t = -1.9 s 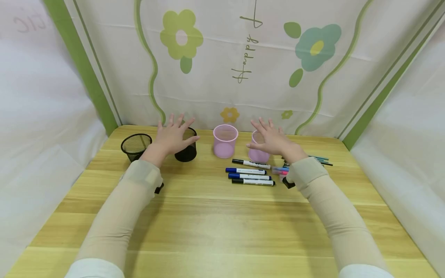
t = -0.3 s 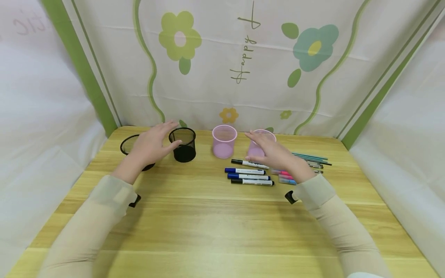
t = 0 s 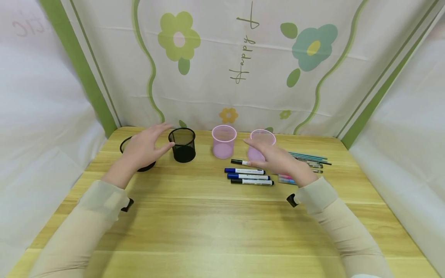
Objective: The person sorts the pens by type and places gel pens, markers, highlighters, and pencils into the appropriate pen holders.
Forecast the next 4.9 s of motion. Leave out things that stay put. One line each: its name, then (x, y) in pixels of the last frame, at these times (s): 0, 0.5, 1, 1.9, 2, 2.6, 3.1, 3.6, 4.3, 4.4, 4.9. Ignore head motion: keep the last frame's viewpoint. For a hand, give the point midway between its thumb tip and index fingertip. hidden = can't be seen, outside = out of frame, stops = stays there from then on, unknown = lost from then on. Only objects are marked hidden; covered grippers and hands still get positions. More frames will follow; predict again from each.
left hand: (171, 135) (156, 136) (138, 138) (114, 138) (114, 138) (117, 144) (123, 147) (132, 148) stops
right hand: (246, 152) (246, 159) (247, 167) (248, 178) stops

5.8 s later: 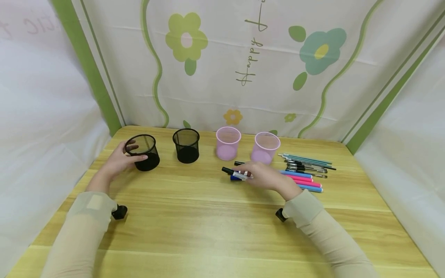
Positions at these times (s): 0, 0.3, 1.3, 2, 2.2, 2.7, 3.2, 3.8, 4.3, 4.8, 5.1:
white marker with black cap: (242, 177) (233, 171) (209, 157) (193, 149) (189, 147) (179, 143) (169, 137) (159, 141) (147, 150) stops
right hand: (239, 175) (230, 169) (205, 153) (191, 144) (186, 142) (177, 139) (168, 134) (160, 136) stops

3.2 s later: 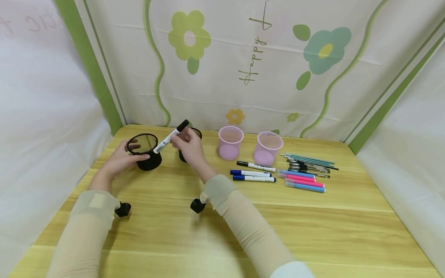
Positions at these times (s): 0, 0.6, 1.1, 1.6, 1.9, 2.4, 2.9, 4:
white marker with black cap: (171, 137) (162, 140) (149, 149) stops
right hand: (170, 133) (163, 135) (162, 135) (161, 134) (163, 136) (175, 139) (186, 146) (238, 166)

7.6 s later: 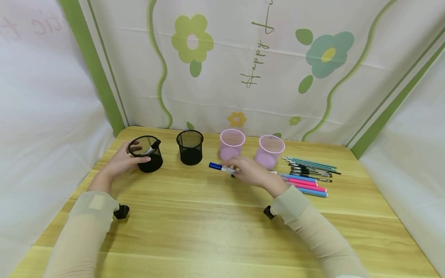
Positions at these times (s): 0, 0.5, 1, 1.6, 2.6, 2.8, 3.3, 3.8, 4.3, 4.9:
white marker with blue cap: (230, 170) (219, 163) (207, 157) (194, 149) (171, 138) (167, 138) (163, 140) (149, 152) stops
right hand: (227, 170) (215, 161) (203, 154) (191, 144) (171, 134) (167, 135) (163, 138) (161, 140) (163, 141) (176, 148)

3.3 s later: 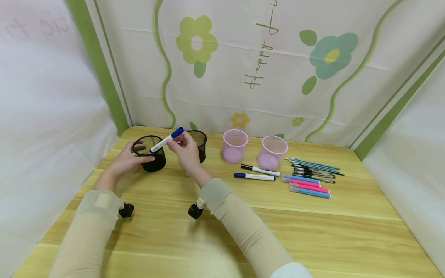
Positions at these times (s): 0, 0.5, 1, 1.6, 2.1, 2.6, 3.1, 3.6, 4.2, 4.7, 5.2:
white marker with blue cap: (167, 140) (152, 152) stops
right hand: (167, 138) (165, 140) (167, 141) (180, 148) (196, 155) (218, 165) (236, 173) (247, 175) stops

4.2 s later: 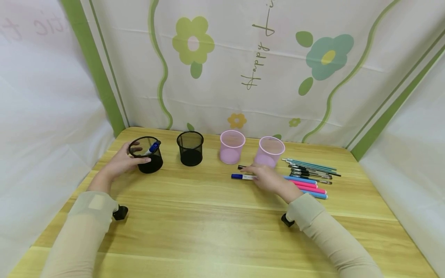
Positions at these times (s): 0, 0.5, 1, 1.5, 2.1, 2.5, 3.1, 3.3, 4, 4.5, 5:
white marker with blue cap: (250, 177) (251, 177) (251, 178) (251, 173) (244, 168) (237, 165) (221, 159) (215, 157) (189, 151) (174, 147) (160, 145)
right hand: (247, 175) (248, 176) (248, 176) (249, 173) (242, 166) (234, 164) (218, 158) (212, 155) (185, 147) (171, 145) (158, 145)

